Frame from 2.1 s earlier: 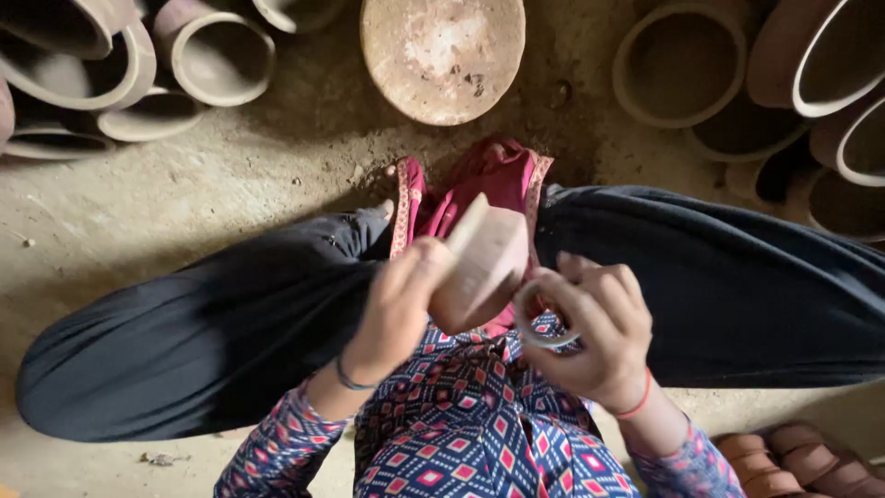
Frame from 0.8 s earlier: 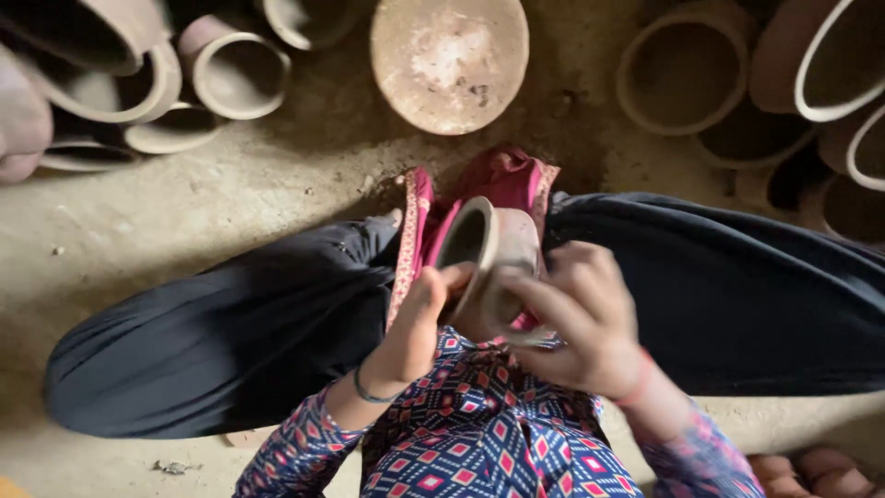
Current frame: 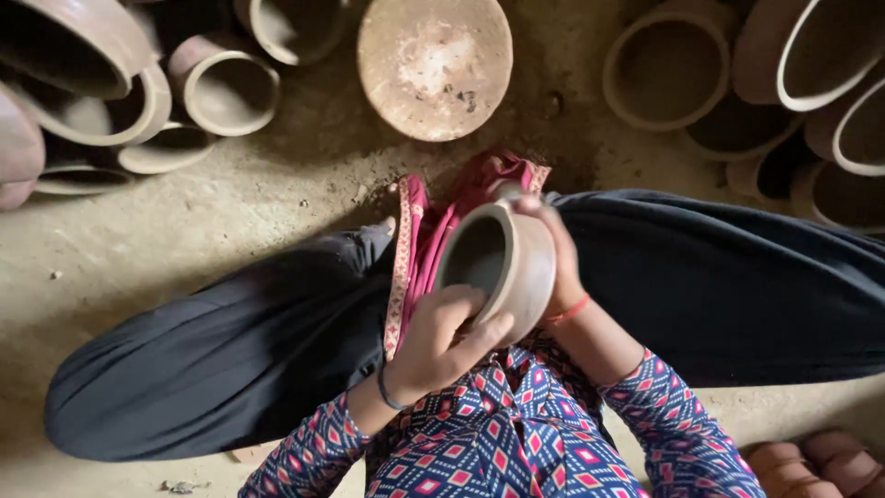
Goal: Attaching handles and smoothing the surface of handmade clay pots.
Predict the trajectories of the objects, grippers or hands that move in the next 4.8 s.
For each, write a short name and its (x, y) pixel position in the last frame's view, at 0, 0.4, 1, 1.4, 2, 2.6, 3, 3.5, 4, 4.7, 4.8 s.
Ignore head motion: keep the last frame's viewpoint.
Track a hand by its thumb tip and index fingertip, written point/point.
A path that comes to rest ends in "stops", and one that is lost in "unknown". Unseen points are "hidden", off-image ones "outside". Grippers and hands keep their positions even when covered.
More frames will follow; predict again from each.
small clay pot: (498, 271) (483, 260) (496, 264) (498, 266) (482, 263) (475, 253) (476, 266) (463, 280) (485, 277) (488, 257) (470, 250)
ring-shaped scraping tool: (507, 195) (557, 304) (499, 302) (496, 302) (495, 290) (493, 300) (519, 307) (580, 307) (525, 353) (527, 232) (505, 291)
left hand: (504, 320)/(484, 328) (487, 276)/(513, 264) (459, 310)/(473, 282) (457, 286)/(493, 282) (490, 366)/(508, 282) (498, 347)/(499, 271) (479, 333)/(487, 267) (431, 316)/(456, 229) (447, 288)/(461, 222) (469, 300)/(494, 258) (437, 263)/(463, 215)
right hand: (528, 200)/(499, 203) (532, 339)/(549, 251) (459, 318)/(487, 257) (463, 321)/(489, 256) (480, 320)/(479, 256) (485, 333)/(492, 251) (509, 326)/(516, 255) (561, 318)/(589, 262) (494, 371)/(541, 327) (497, 253)/(523, 197) (481, 292)/(531, 240)

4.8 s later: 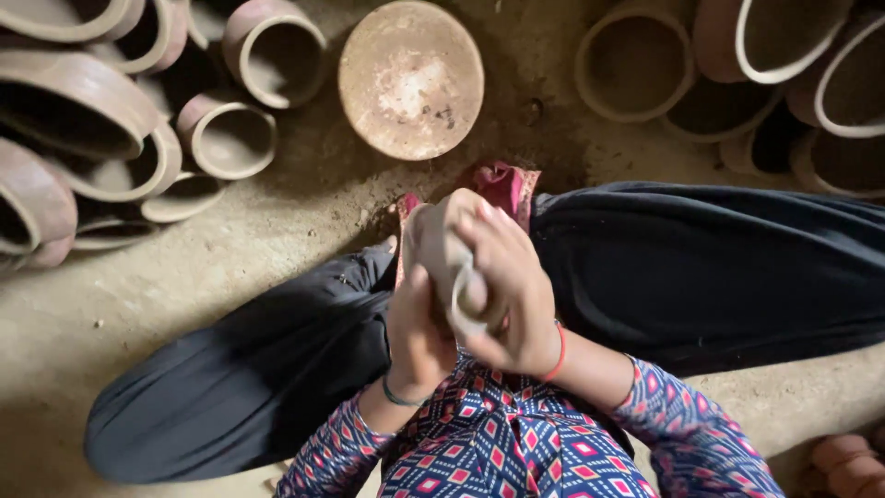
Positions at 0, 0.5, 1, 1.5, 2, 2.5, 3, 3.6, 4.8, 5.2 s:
small clay pot: (442, 263) (465, 284) (478, 282) (481, 290) (459, 276) (478, 303) (454, 275) (453, 268) (465, 267) (478, 287)
ring-shaped scraping tool: (474, 296) (540, 340) (525, 348) (484, 216) (502, 354) (468, 233) (491, 351) (490, 222) (505, 348) (483, 213)
left hand: (416, 279)/(439, 232) (407, 257)/(449, 238) (475, 331)/(468, 299) (466, 335)/(481, 315) (402, 271)/(441, 245) (481, 367)/(468, 367) (389, 260)/(427, 236) (438, 310)/(469, 288) (399, 271)/(435, 241) (488, 361)/(495, 342)
right hand: (458, 301)/(485, 246) (523, 342)/(536, 299) (504, 343)/(528, 306) (500, 228)/(484, 207) (485, 352)/(504, 316) (467, 256)/(448, 242) (477, 358)/(496, 312) (474, 243)/(472, 192) (489, 365)/(493, 309) (484, 252)/(478, 214)

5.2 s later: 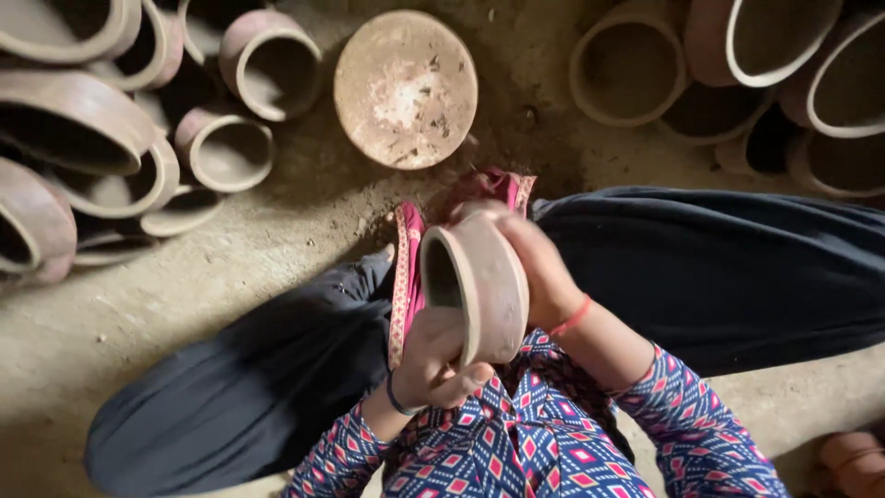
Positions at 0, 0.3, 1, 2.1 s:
small clay pot: (474, 286) (449, 255) (453, 269) (453, 274)
ring-shaped scraping tool: (477, 210) (499, 206) (512, 322) (557, 318)
left hand: (487, 362)/(493, 341) (396, 255)/(433, 222) (414, 311)/(444, 273) (372, 260)/(423, 227)
right hand: (480, 250)/(473, 211) (487, 227)/(487, 168) (512, 353)/(518, 276) (561, 358)/(565, 253)

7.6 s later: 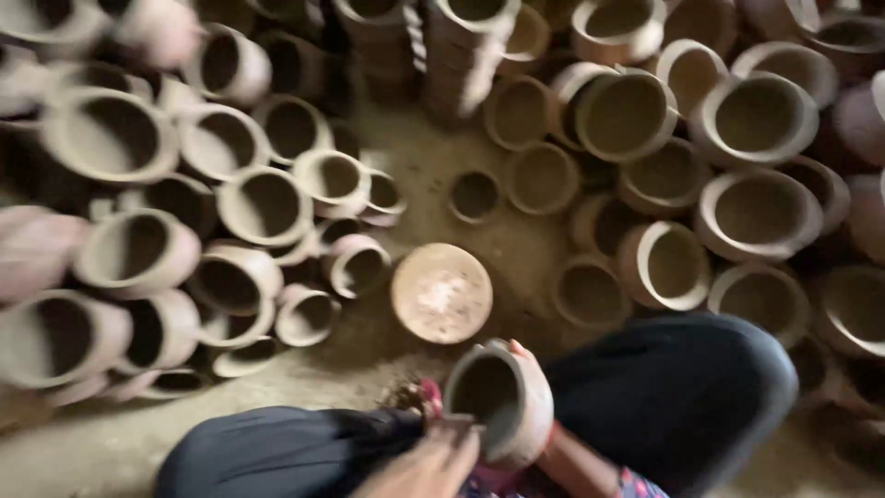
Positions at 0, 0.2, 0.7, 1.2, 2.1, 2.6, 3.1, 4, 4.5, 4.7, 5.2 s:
small clay pot: (498, 404) (502, 398) (457, 377) (462, 372) (468, 376) (470, 371) (477, 373) (475, 390) (467, 384) (458, 379) (431, 375)
ring-shaped scraping tool: hidden hidden hidden hidden hidden hidden hidden hidden (445, 337) (449, 332) (485, 332)
left hand: outside/(457, 456) (514, 478)/(476, 399) (464, 395)/(452, 377) (460, 384)/(449, 369) (444, 360)/(455, 362) (444, 353)/(455, 360) (457, 347)/(480, 352) (463, 387)/(460, 380) (494, 440)/(485, 411) (471, 405)/(475, 388) (376, 372)/(400, 354)
right hand: (563, 321)/(534, 322) (533, 342)/(492, 352) (469, 340)/(453, 354) (467, 334)/(456, 345) (472, 331)/(463, 344) (478, 331)/(470, 345) (474, 316)/(464, 318) (463, 384)/(444, 395) (444, 328)/(438, 335) (447, 324)/(439, 331) (490, 321)/(475, 317)

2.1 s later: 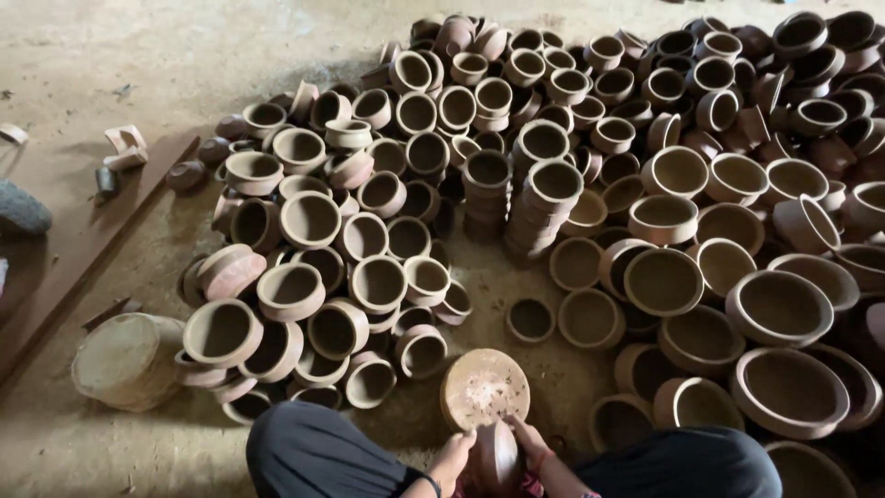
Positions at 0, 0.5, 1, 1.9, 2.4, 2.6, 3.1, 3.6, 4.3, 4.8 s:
small clay pot: (494, 457) (497, 451) (503, 448) (501, 448) (493, 454) (486, 440) (465, 414) (478, 387) (475, 380) (483, 388)
ring-shaped scraping tool: hidden hidden hidden hidden (478, 411) (483, 402) (518, 382) (478, 454) (489, 443) (556, 380)
left hand: (474, 428)/(484, 437) (476, 420)/(485, 432) (491, 405)/(510, 419) (488, 463)/(486, 458) outside/(508, 478) (497, 450)/(501, 448) (421, 397)/(442, 392) (411, 387)/(456, 382) (448, 385)/(466, 381) (458, 378)/(469, 373)
right hand: (504, 414)/(493, 427) (509, 413)/(499, 430) (507, 398)/(497, 401) (495, 405)/(477, 416) (479, 401)/(471, 409) (483, 392)/(474, 401) (523, 372)/(511, 370) (472, 488)/(476, 415) (482, 470)/(485, 411) (584, 382)/(546, 375)

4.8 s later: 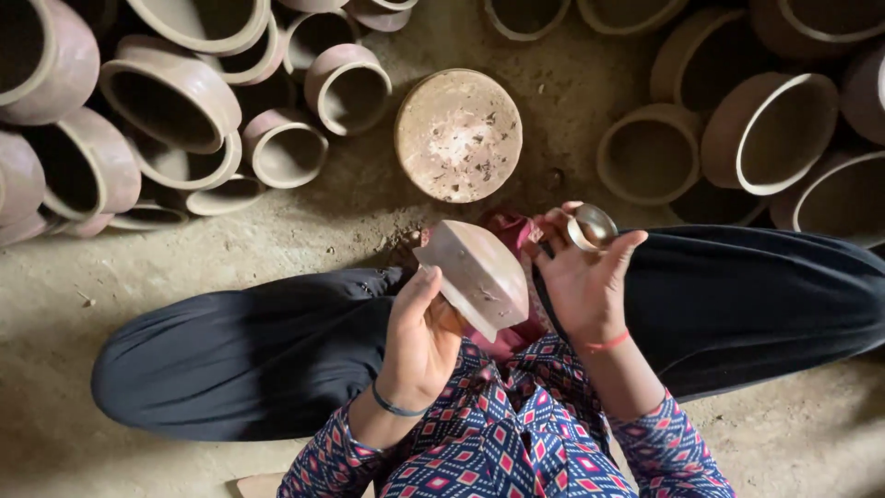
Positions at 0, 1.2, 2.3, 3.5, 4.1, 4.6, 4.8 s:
small clay pot: (473, 277) (483, 267) (496, 277) (507, 292) (514, 298) (525, 297) (517, 301)
ring-shaped scraping tool: (592, 228) (601, 239) (552, 341) (584, 341) (568, 357) (563, 359) (569, 336)
left hand: (431, 274)/(449, 250) (444, 257)/(462, 239) (481, 307)/(515, 274) (483, 347)/(513, 286) (539, 421)/(534, 342) (515, 356)/(548, 326) (526, 373)/(535, 344)
right hand: (640, 230)/(575, 219) (633, 253)/(601, 209) (521, 349)/(558, 305) (568, 353)/(586, 305) (538, 367)/(559, 324) (537, 363)/(557, 322) (546, 338)/(553, 302)

